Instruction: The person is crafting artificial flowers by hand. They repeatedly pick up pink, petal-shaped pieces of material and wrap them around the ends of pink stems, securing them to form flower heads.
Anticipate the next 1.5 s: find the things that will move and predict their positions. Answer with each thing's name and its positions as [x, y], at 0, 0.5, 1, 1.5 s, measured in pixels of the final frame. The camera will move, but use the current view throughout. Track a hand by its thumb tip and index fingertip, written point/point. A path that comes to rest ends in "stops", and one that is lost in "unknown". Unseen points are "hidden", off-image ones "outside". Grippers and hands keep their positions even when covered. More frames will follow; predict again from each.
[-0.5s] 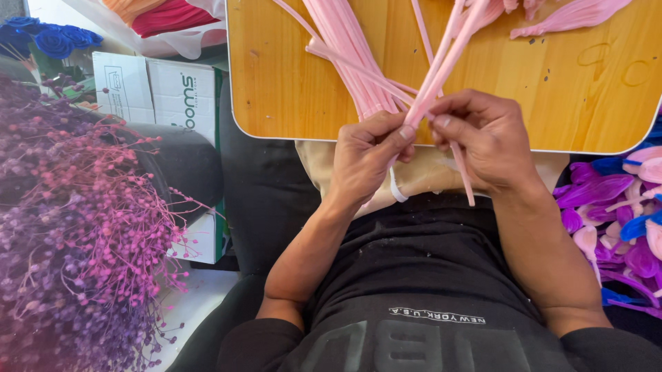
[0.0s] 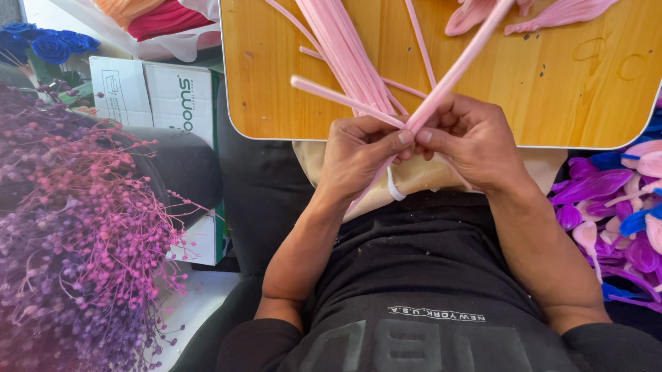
bunch of pink pipe cleaners: [429, 105] [410, 100] [413, 104] [398, 101]
single pink pipe cleaner: [388, 119] [347, 104] [407, 135] [393, 129]
left hand: [415, 135]/[413, 121] [403, 127]/[399, 114] [398, 129]/[403, 116] [389, 124]/[399, 116]
right hand: [413, 135]/[420, 128] [415, 141]/[409, 109] [408, 149]/[404, 126] [399, 141]/[399, 130]

